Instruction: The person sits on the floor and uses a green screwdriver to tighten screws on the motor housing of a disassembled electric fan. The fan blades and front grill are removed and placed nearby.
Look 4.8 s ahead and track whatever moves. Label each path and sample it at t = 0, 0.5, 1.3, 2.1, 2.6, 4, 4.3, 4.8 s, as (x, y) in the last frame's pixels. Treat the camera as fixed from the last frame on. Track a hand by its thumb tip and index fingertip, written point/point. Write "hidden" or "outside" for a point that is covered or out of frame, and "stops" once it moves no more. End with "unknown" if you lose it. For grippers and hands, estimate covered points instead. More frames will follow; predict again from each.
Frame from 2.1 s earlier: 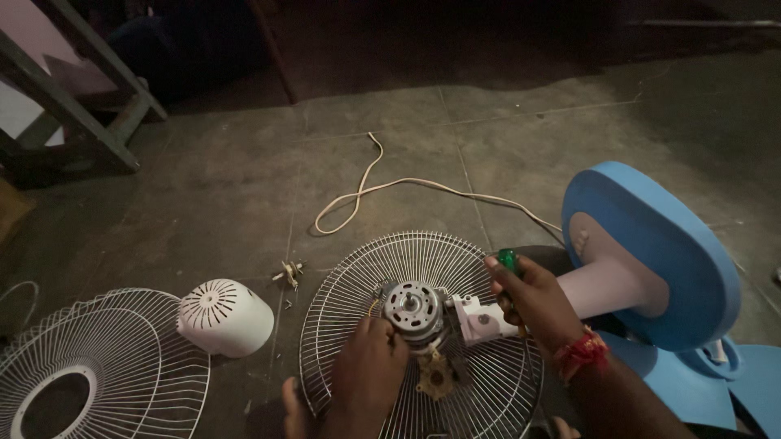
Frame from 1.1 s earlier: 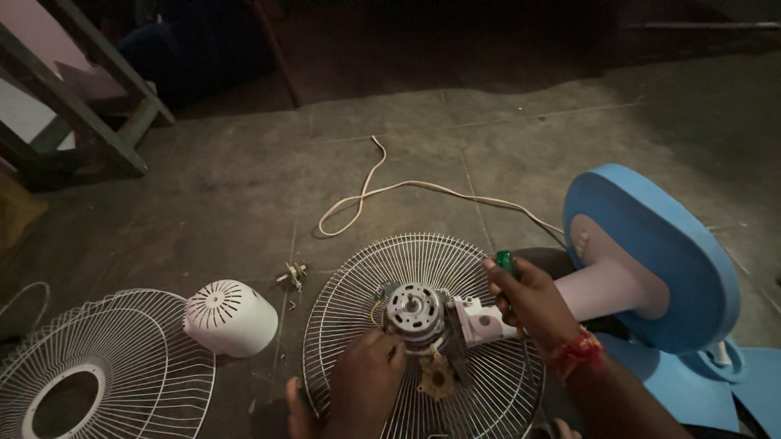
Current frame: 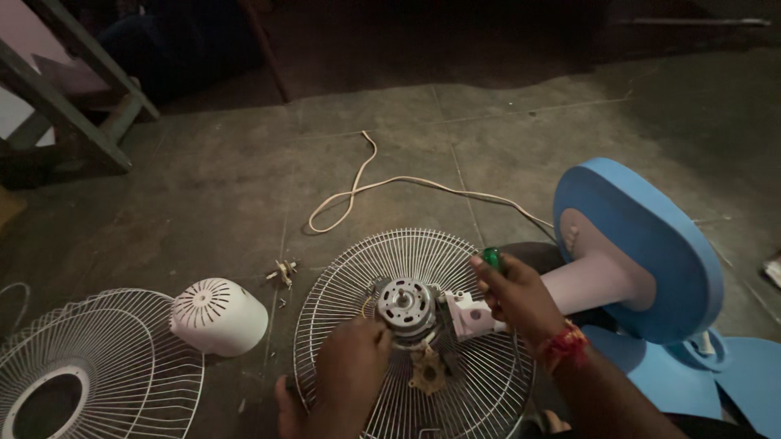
green-handled screwdriver: (493, 263) (493, 263) (447, 304) (468, 290) (469, 286) (487, 280) (474, 273) (449, 308)
table fan body with blue base, motor and rear grill: (491, 312) (491, 312) (491, 312) (491, 312) (502, 298) (473, 271) (447, 245) (444, 249)
left hand: (387, 337)/(379, 344) (394, 332)/(381, 332) (384, 336)/(378, 328) (385, 330)/(371, 334) (440, 321)/(377, 282) (426, 325)/(395, 273) (444, 307)/(393, 270) (425, 323)/(391, 273)
right hand: (478, 261)/(482, 278) (474, 262)/(482, 284) (425, 317)/(438, 321) (443, 293)/(455, 304) (462, 295)/(456, 272) (477, 292)/(484, 256) (466, 277)/(469, 249) (426, 308)/(437, 283)

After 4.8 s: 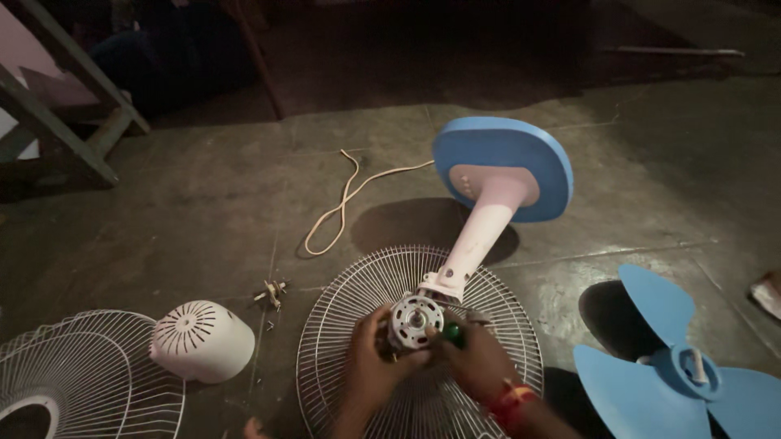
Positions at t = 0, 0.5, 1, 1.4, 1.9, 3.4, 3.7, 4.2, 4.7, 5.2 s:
green-handled screwdriver: (454, 333) (450, 325) (459, 304) (500, 299) (480, 342) (454, 314) (448, 322) (423, 338) hidden hidden
table fan body with blue base, motor and rear grill: (453, 274) (441, 274) (429, 273) (437, 278) (416, 280) stops
left hand: (430, 350)/(394, 296) (435, 356)/(404, 310) (486, 381)/(411, 317) (441, 386)/(410, 342) (459, 429)/(413, 364) (396, 353)/(402, 345) (397, 353)/(401, 343) (415, 358)/(422, 336) (422, 366)/(427, 351) (420, 357)/(430, 340)
right hand: (430, 333)/(440, 306) (424, 325)/(445, 327) (448, 322)/(435, 304) (478, 304)/(483, 305) (464, 351)/(463, 348) (458, 292)/(454, 328) (447, 298)/(448, 332) (419, 309)/(406, 310) (423, 290)/(409, 319) (377, 303)/(416, 329)

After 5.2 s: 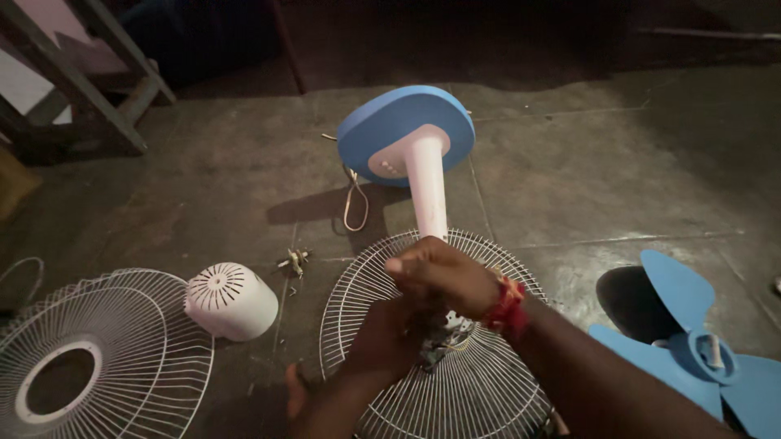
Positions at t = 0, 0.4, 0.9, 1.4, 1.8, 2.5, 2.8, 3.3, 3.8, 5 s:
left hand: (430, 319)/(440, 305) (424, 328)/(414, 333) (423, 332)/(425, 327) (427, 322)/(434, 310) (443, 319)/(444, 300) (425, 317)/(427, 302) (421, 319)/(428, 317) (424, 323)/(417, 314) (436, 312)/(438, 306) (433, 308)/(413, 305)
right hand: (392, 261)/(428, 288) (403, 253)/(410, 294) (397, 269)/(430, 298) (430, 236)/(427, 272) (412, 242)/(435, 277) (402, 253)/(412, 296) (367, 264)/(403, 289) (394, 243)/(398, 284) (389, 248)/(407, 271) (409, 314)/(413, 277)

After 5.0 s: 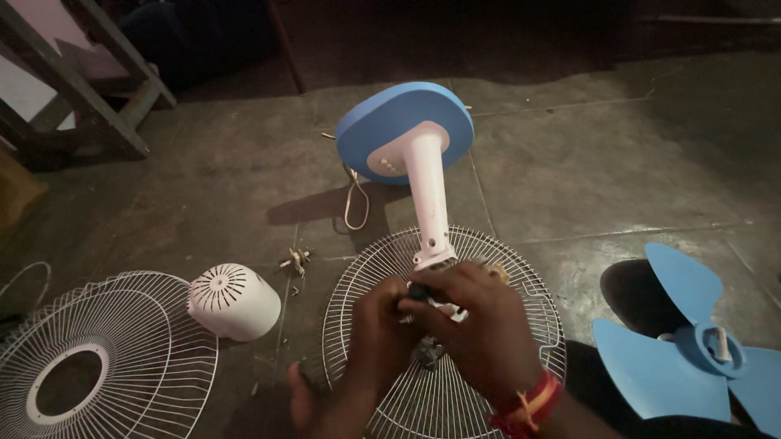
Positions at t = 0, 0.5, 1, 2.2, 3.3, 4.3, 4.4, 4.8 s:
green-handled screwdriver: (419, 294) (432, 281) (442, 287) (430, 287) (442, 294) (445, 301) stops
left hand: (435, 306)/(415, 303) (410, 284)/(434, 278) (446, 312)/(451, 276) (434, 310)/(436, 292) (440, 308)/(430, 293) (452, 333)/(458, 318) (446, 320)/(440, 330) (432, 319)/(435, 304)
right hand: (411, 312)/(414, 275) (436, 299)/(418, 263) (436, 308)/(422, 272) (417, 308)/(410, 269) (420, 304)/(429, 278) (441, 265)/(433, 295) (417, 270)/(446, 304) (430, 271)/(423, 301)

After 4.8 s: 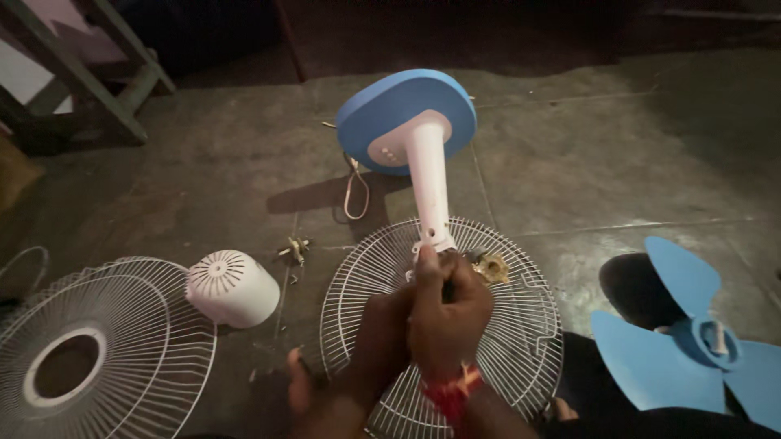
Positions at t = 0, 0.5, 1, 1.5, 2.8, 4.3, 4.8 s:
green-handled screwdriver: (447, 290) hidden hidden hidden hidden (441, 268) (440, 266)
left hand: (432, 306)/(435, 292) (420, 302)/(434, 294) (421, 304)/(431, 299) (426, 311)/(435, 288) (446, 221)/(447, 189) (403, 217)/(444, 203) (454, 280)/(463, 246)
right hand: (431, 257)/(424, 287) (437, 232)/(431, 253) (399, 236)/(421, 271) (423, 236)/(422, 276) (496, 189)/(495, 169) (519, 202)/(479, 163) (548, 205)/(505, 167)

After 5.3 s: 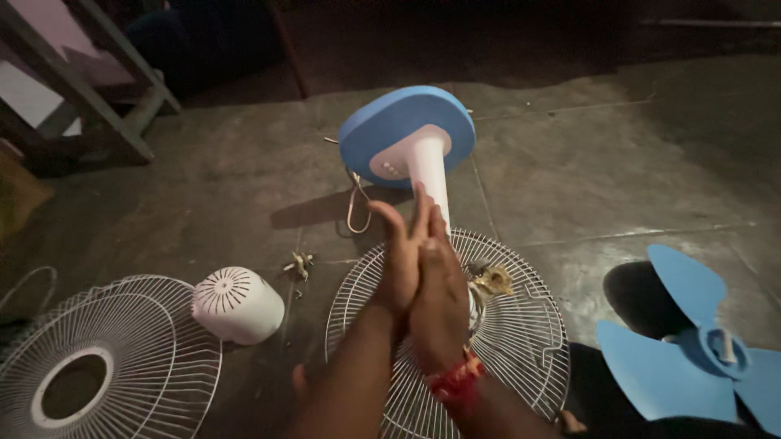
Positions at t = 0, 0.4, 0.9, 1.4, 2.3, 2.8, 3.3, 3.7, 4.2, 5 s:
green-handled screwdriver: (437, 279) (433, 281) (361, 276) (310, 273) (302, 259) (383, 273) (437, 261) (428, 265) (429, 276) (441, 310)
left hand: (360, 205)/(424, 180) (382, 246)/(434, 222) (390, 198)/(444, 206) (361, 307)/(357, 304) (309, 293)/(306, 287) (381, 269)/(376, 244) (437, 277)/(434, 242) (429, 280)/(428, 246) (437, 293)/(426, 263) (438, 295)/(468, 266)
right hand: (433, 244)/(434, 206) (496, 214)/(465, 177) (434, 257)/(425, 226) (447, 270)/(445, 274) (485, 261)/(476, 267) (427, 314)/(425, 245) (438, 290)/(432, 239) (433, 293)/(428, 246) (432, 304)/(423, 254) (442, 311)/(433, 296)

